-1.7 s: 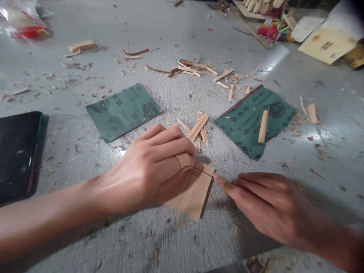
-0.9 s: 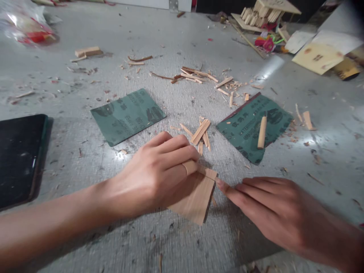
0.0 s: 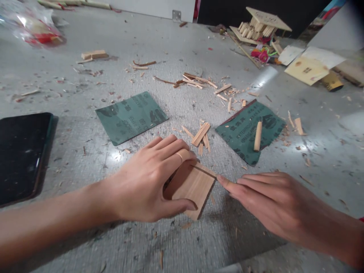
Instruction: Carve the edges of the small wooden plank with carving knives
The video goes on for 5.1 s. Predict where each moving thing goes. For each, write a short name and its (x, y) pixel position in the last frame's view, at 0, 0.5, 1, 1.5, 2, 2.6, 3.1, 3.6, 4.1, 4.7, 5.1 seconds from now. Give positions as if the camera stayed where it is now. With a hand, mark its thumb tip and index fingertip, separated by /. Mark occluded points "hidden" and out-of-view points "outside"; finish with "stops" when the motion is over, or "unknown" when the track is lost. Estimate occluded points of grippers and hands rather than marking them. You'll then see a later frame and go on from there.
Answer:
small wooden plank: (190, 188) (191, 189) (193, 188) (192, 190) (191, 189) (201, 191) (200, 197) (195, 189) (192, 184) stops
blue-handled knife: (224, 183) (223, 185) (229, 189) (239, 196) (262, 195) (254, 146) (261, 151) (254, 151) (233, 173) (225, 174) (224, 175)
left hand: (199, 208)/(198, 163) (198, 226)/(198, 164) (197, 225)/(199, 164) (198, 227)/(199, 163) (193, 223)/(202, 160) (194, 229)/(190, 138) (190, 243)/(186, 140) unknown
right hand: (241, 195)/(218, 184) (243, 202)/(217, 190) (250, 205)/(220, 190) (259, 213)/(231, 196) (268, 201)/(252, 186) (239, 168)/(221, 152) (239, 173)/(228, 157) (251, 148)/(225, 148) (241, 174)/(234, 175) (233, 175)/(227, 175) (232, 176)/(224, 174)

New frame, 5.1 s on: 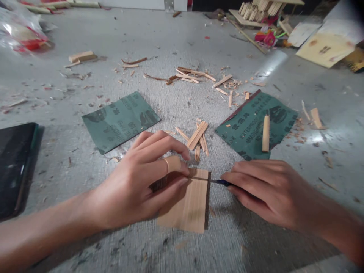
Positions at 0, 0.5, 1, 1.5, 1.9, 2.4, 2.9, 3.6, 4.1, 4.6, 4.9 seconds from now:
small wooden plank: (185, 202) (185, 202) (185, 203) (185, 203) (185, 202) (185, 202) (184, 203) (183, 204) (184, 201) (182, 205) (185, 210)
blue-handled knife: (225, 183) (224, 181) (223, 184) (221, 184) (220, 184) (219, 183) (216, 182) (216, 182) (215, 182) (213, 188) (211, 185)
left hand: (186, 176)/(193, 177) (188, 175)/(197, 177) (189, 193)/(197, 177) (189, 195)/(196, 177) (189, 196)/(196, 178) (189, 197)/(196, 178) (189, 175)/(191, 181) (189, 174)/(190, 180) (187, 185)/(192, 177) (182, 206)/(175, 185) (182, 196)/(176, 187)
right hand: (234, 184)/(224, 181) (234, 184)/(225, 181) (233, 187)/(222, 182) (232, 188)/(214, 178) (234, 188)/(216, 180) (233, 187)/(213, 179) (233, 184)/(215, 180) (238, 191)/(214, 183) (241, 191)/(214, 180) (237, 190)/(212, 185) (232, 183)/(209, 181)

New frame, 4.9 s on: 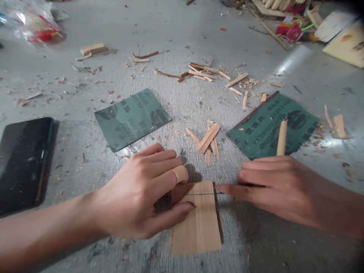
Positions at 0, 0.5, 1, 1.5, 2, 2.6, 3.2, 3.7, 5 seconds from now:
small wooden plank: (196, 218) (195, 219) (196, 220) (195, 221) (196, 222) (199, 222) (197, 219) (195, 231) (193, 209)
blue-handled knife: (222, 193) (224, 192) (226, 193) (224, 193) (224, 192) (224, 191) (248, 176) (349, 191) (222, 108)
wooden-handled carving knife: (282, 138) (282, 138) (282, 138) (282, 138) (282, 138) (282, 138) (282, 138) (282, 138) (312, 185)
left hand: (192, 202)/(188, 193) (187, 192)/(194, 194) (189, 207)/(196, 195) (188, 207)/(198, 196) (191, 197)/(196, 198) (189, 201)/(194, 202) (202, 249)/(197, 190) outside/(201, 197) (176, 227)/(205, 181)
right hand: (245, 192)/(220, 187) (240, 193)/(232, 192) (241, 195)/(223, 190) (243, 196)/(219, 187) (242, 195)/(219, 187) (242, 189)/(228, 187) (259, 176)/(237, 167) (287, 156)/(283, 141) (255, 163)/(222, 180)

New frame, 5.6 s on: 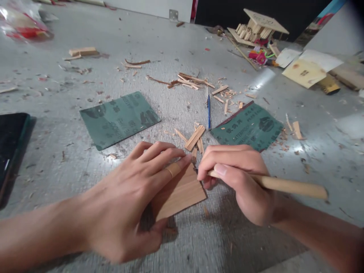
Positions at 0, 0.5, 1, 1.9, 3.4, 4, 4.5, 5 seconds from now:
small wooden plank: (177, 191) (177, 187) (177, 186) (176, 186) (175, 185) (176, 186) stops
wooden-handled carving knife: (267, 183) (257, 192) (250, 188) (240, 183) (229, 203) (227, 207) (227, 210) (248, 190)
left hand: (168, 217)/(195, 169) (179, 202)/(174, 179) (179, 205)/(180, 170) (177, 201)/(182, 166) (178, 199)/(180, 165) (181, 199)/(179, 169) (180, 196)/(181, 165) (180, 199)/(183, 163)
right hand: (213, 167)/(204, 186) (205, 173)/(198, 185) (207, 165)/(200, 179) (200, 162)/(193, 170) (200, 169)/(200, 189) (201, 173)/(196, 190) (202, 176)/(196, 195) (214, 166)/(199, 172)

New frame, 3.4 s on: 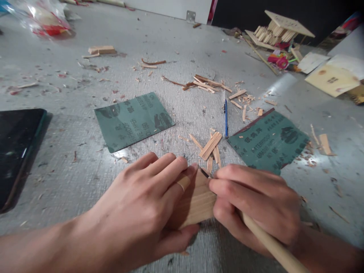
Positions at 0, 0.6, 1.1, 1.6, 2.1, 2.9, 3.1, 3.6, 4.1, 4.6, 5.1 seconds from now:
wooden-handled carving knife: (259, 233) (258, 239) (259, 244) (290, 224) (293, 194) (301, 216) (305, 221) (313, 251) (309, 264) outside outside
left hand: (193, 216)/(197, 177) (197, 217)/(195, 182) (197, 214)/(197, 177) (196, 217)/(200, 175) (192, 211)/(201, 171) (194, 213)/(201, 171) (195, 216)/(201, 171) (196, 216)/(199, 172) (196, 216)/(199, 171) (194, 218)/(199, 173) (192, 217)/(198, 174)
right hand: (223, 186)/(222, 210) (223, 191)/(218, 211) (225, 196)/(219, 218) (242, 185)/(224, 192) (234, 177)/(222, 204) (232, 202)/(238, 232) (231, 203)/(240, 230) (232, 207)/(241, 240) (235, 214)/(241, 244) (229, 223)/(246, 252) (224, 245)/(249, 266)

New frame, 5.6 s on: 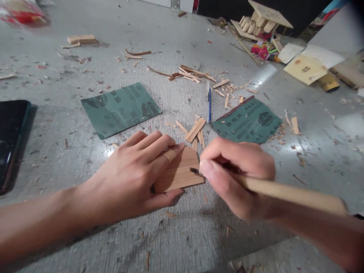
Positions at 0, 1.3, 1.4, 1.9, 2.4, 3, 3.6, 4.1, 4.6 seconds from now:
wooden-handled carving knife: (267, 190) (262, 199) (262, 198) (258, 175) (262, 204) (252, 201) (256, 235) (253, 203) (267, 116)
right hand: (201, 167)/(208, 181) (221, 178)/(219, 200) (220, 177)/(221, 202) (217, 167)/(230, 192) (219, 186)/(236, 208) (211, 188)/(239, 203) (214, 196)/(230, 216) (211, 187)/(233, 203) (247, 98)/(224, 114)

